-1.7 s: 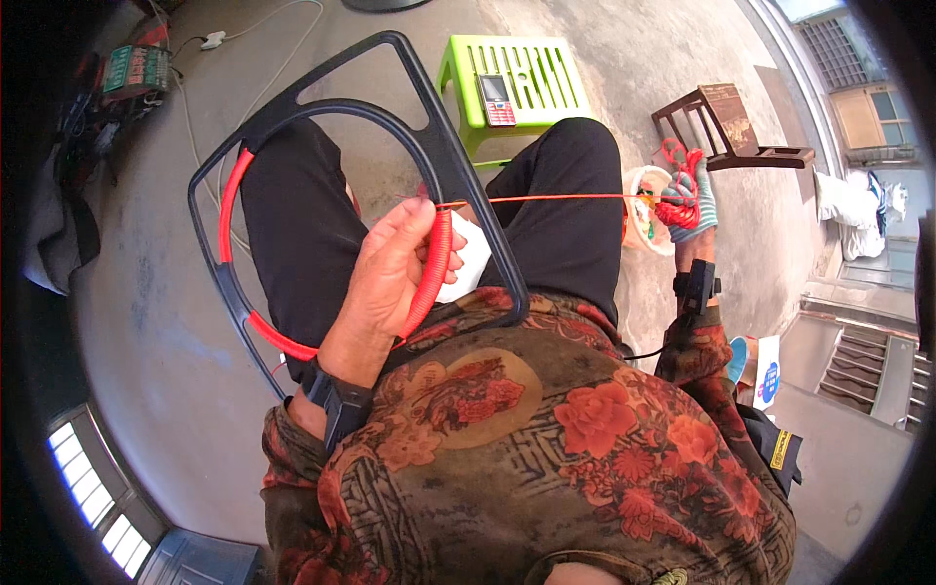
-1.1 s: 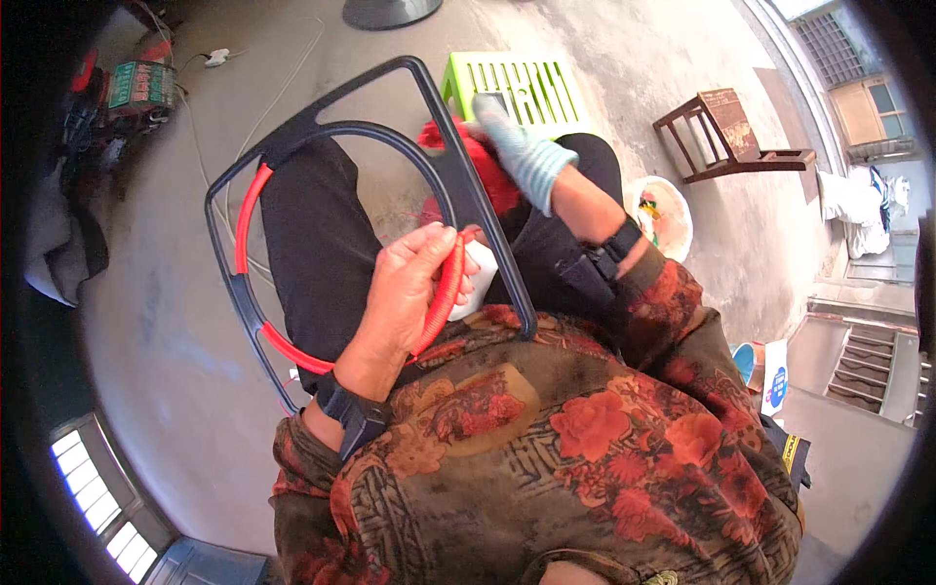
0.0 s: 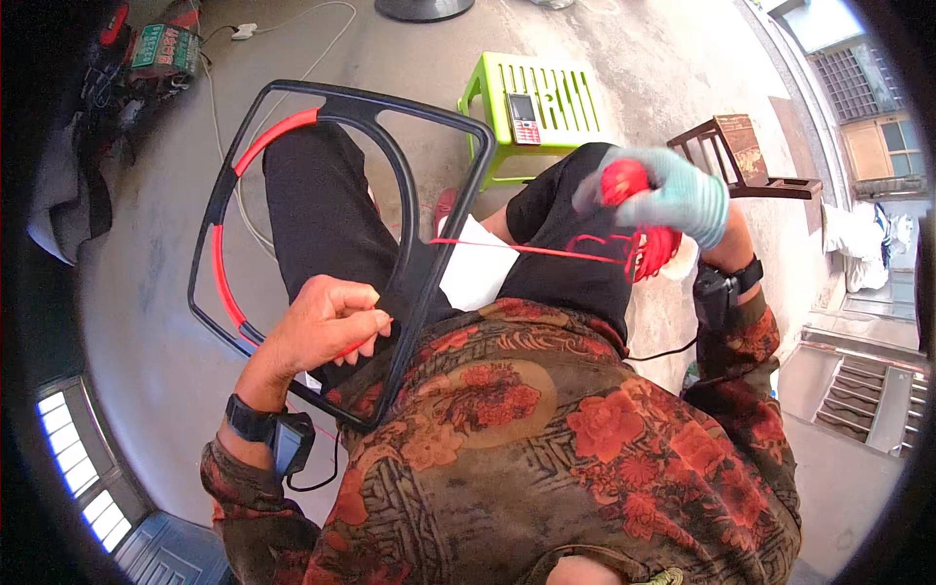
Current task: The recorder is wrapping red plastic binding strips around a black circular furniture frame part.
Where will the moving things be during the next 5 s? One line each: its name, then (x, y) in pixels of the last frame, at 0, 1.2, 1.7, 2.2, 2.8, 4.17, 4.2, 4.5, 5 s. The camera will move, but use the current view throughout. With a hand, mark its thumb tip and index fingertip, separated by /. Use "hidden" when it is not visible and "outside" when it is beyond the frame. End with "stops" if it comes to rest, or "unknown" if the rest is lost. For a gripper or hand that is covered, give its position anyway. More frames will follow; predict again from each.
black plastic frame with circular ring: (402, 168) (390, 165) (428, 175) (406, 178) (372, 199) (405, 177) (406, 178) (407, 173) (409, 193)
bundle of red plastic binding strip: (639, 216) (351, 176) (412, 226) (501, 223) (580, 223) (424, 241) (425, 242) (436, 229) (620, 185)
left hand: (384, 315)/(376, 338) (444, 262)/(435, 280) (442, 277)/(449, 278) (419, 268)/(430, 284) (388, 273)/(389, 261) (416, 261)/(428, 276) (416, 256)/(429, 273) (397, 238)/(422, 266) (401, 259)/(428, 260)
right hand: (625, 219)/(610, 201) (326, 188)/(347, 153) (458, 163)/(453, 130) (429, 252)/(441, 279) (593, 242)/(602, 231) (412, 233)/(395, 188) (400, 235)/(386, 194) (445, 201)/(420, 212) (650, 149)/(614, 153)

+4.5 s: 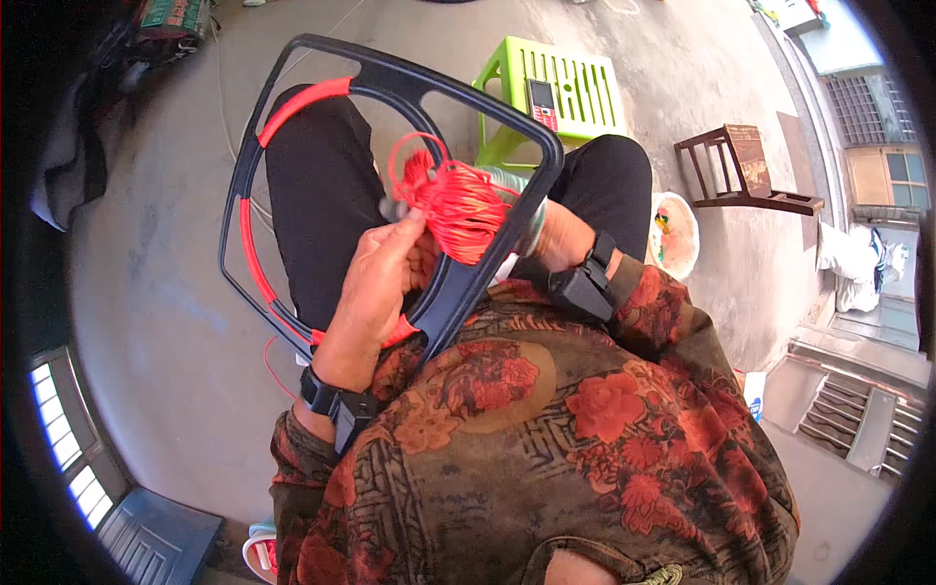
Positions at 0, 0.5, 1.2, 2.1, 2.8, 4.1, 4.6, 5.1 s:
black plastic frame with circular ring: (433, 143) (435, 163) (443, 162) (443, 156) (454, 163) (452, 161) (461, 166) (460, 163)
bundle of red plastic binding strip: (456, 205) (646, 179) (532, 232) (576, 172) (545, 245) (554, 286) (611, 208) (586, 202)
left hand: (417, 210)/(440, 242) (421, 233)/(449, 236) (438, 242)/(444, 249) (423, 227)/(452, 239) (449, 244)/(451, 251) (449, 234)/(462, 249) (454, 253)/(456, 258) (459, 256)/(463, 261)
right hand: (468, 177)/(439, 187) (678, 147)/(643, 146) (550, 192)/(521, 186) (618, 120)/(572, 119) (573, 191)/(539, 187) (582, 254)/(547, 250) (661, 174)/(630, 169) (629, 190)/(609, 173)

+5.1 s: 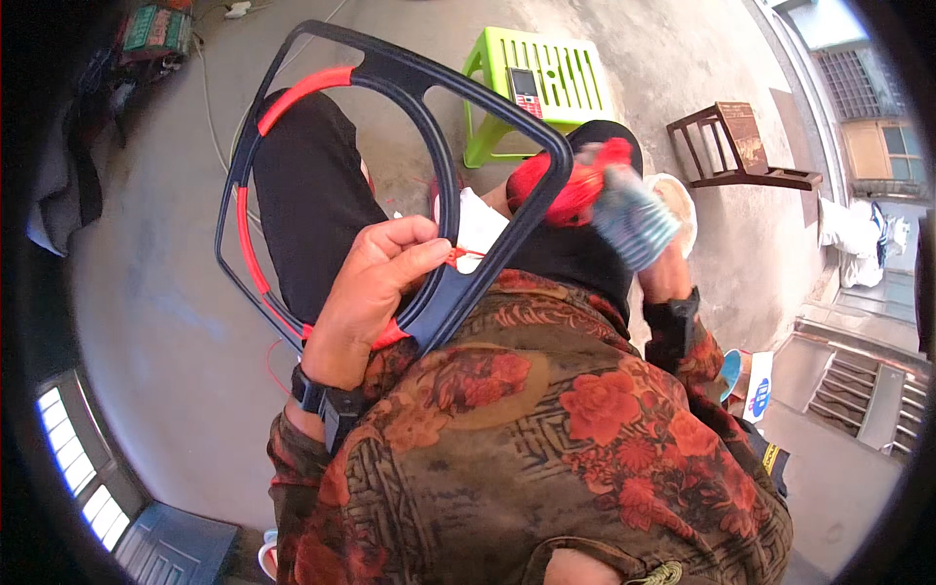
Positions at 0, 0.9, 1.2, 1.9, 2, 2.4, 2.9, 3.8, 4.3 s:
black plastic frame with circular ring: (439, 149) (464, 146) (443, 151) (450, 155) (455, 152) (451, 143) (445, 150) (452, 147) (450, 143)
bundle of red plastic binding strip: (573, 183) (433, 153) (666, 194) (550, 227) (508, 205) (463, 214) (628, 172) (443, 222) (461, 137)
left hand: (444, 243)/(448, 247) (452, 227)/(478, 236) (422, 222)/(451, 229) (443, 236)/(450, 239) (446, 233)/(451, 240) (421, 205)/(453, 216) (445, 238)/(464, 233) (443, 230)/(452, 235) (429, 219)/(460, 221)
right hand: (616, 167)/(595, 151) (517, 107)/(485, 111) (677, 158)/(652, 155) (565, 200)/(543, 184) (518, 206)/(488, 168) (458, 154)/(431, 185) (648, 127)/(620, 126) (441, 194)/(431, 164) (517, 102)/(495, 106)

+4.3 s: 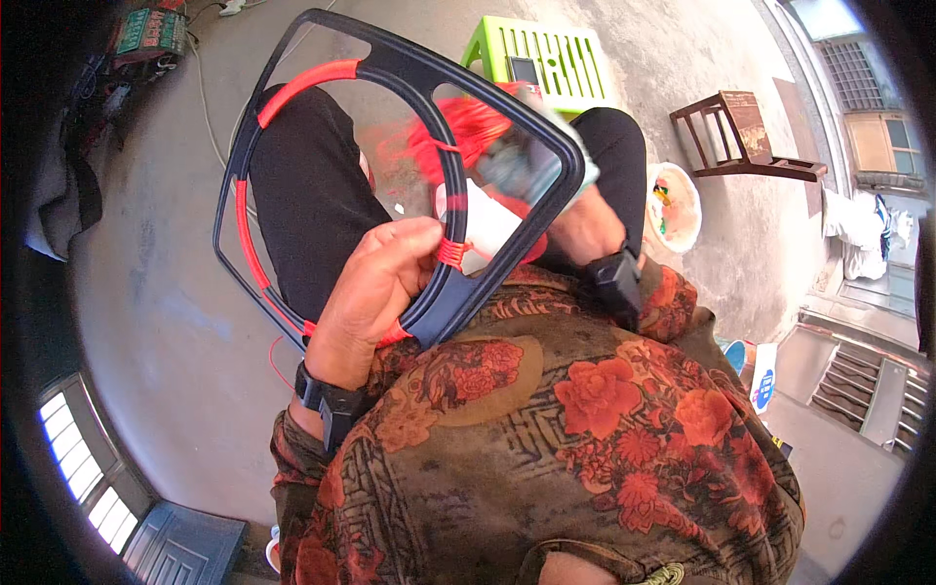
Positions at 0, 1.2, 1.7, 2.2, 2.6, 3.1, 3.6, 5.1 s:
black plastic frame with circular ring: (445, 142) (440, 140) (448, 142) (445, 152) (468, 159) (474, 147) (464, 129) (471, 151)
bundle of red plastic binding strip: (456, 135) (459, 196) (469, 209) (675, 218) (652, 279) (704, 273) (605, 219) (688, 266)
left hand: (424, 223)/(457, 223) (439, 233)/(445, 239) (421, 217)/(452, 223) (435, 225)/(460, 232) (465, 240)/(484, 240) (480, 235)/(486, 245) (456, 232)/(462, 234) (456, 203)/(471, 225)
right hand: (515, 97)/(492, 100) (467, 181)/(443, 126) (452, 153)/(413, 170) (717, 177)/(678, 184) (682, 242)/(642, 266) (744, 250)/(704, 255) (626, 202)/(599, 174) (721, 225)/(684, 222)

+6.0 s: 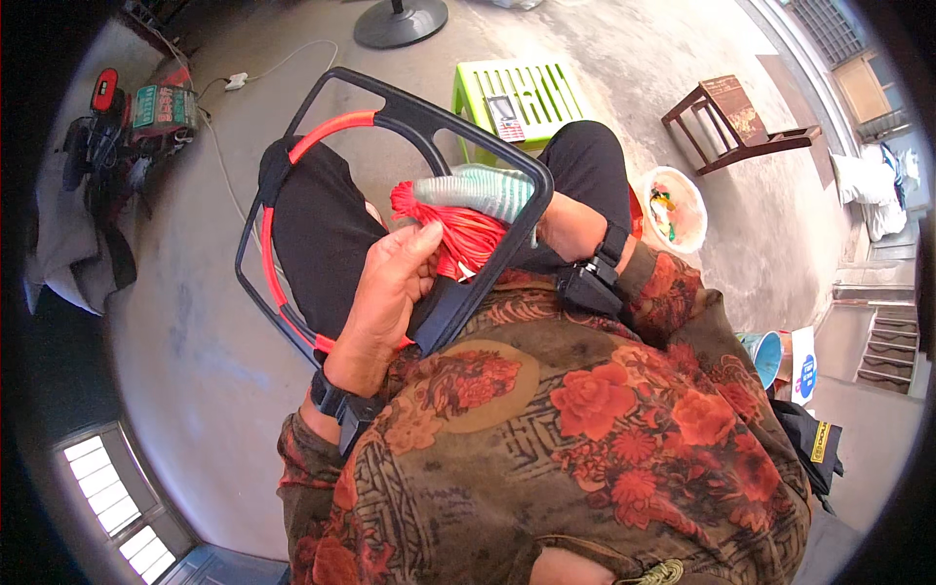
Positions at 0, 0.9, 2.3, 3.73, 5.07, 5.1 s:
bundle of red plastic binding strip: (450, 230) (617, 246) (553, 166) (465, 218) (453, 222) (449, 235)
left hand: (431, 226)/(444, 238) (438, 232)/(456, 249) (437, 239)/(462, 250) (429, 222)/(447, 234) (443, 229)/(457, 238) (443, 229)/(459, 238)
right hand: (423, 186)/(419, 209) (641, 198)/(602, 209) (576, 123)/(542, 115) (453, 171)/(434, 193) (454, 199)/(439, 176) (435, 200)/(424, 177)

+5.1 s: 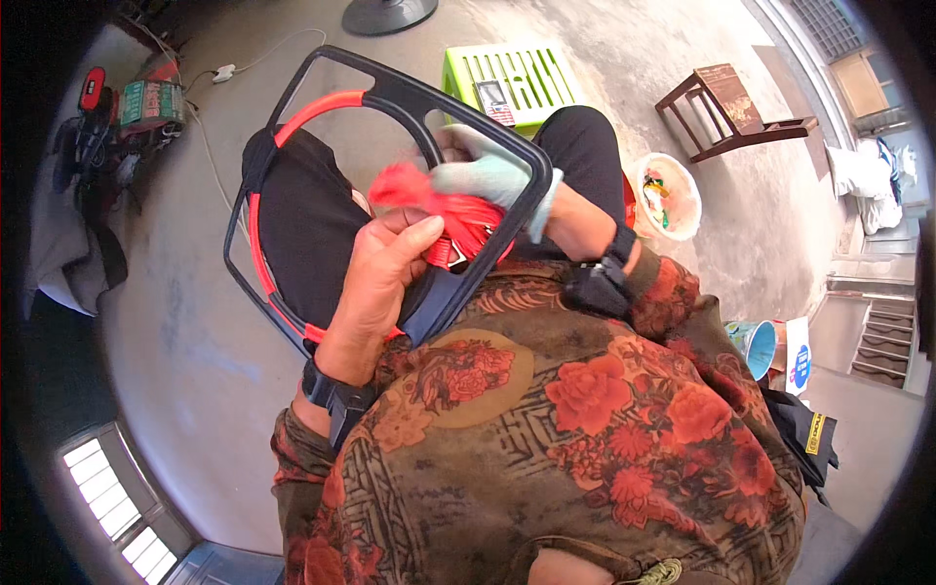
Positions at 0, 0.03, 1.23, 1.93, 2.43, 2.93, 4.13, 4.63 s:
bundle of red plastic binding strip: (439, 209) (436, 223) (660, 212) (454, 206) (633, 180) (712, 206) (519, 235) (594, 216)
left hand: (429, 217)/(443, 226) (428, 216)/(445, 225) (431, 214)/(441, 221) (417, 202)/(436, 217) (410, 203)/(445, 215) (429, 208)/(443, 216) (431, 209)/(453, 223) (435, 205)/(456, 212)
right hand: (439, 185)/(425, 162) (420, 187)/(410, 164) (665, 171)/(651, 170) (434, 166)/(415, 188) (650, 133)/(623, 142) (728, 177)/(714, 178) (489, 237)/(478, 240) (616, 149)/(592, 175)

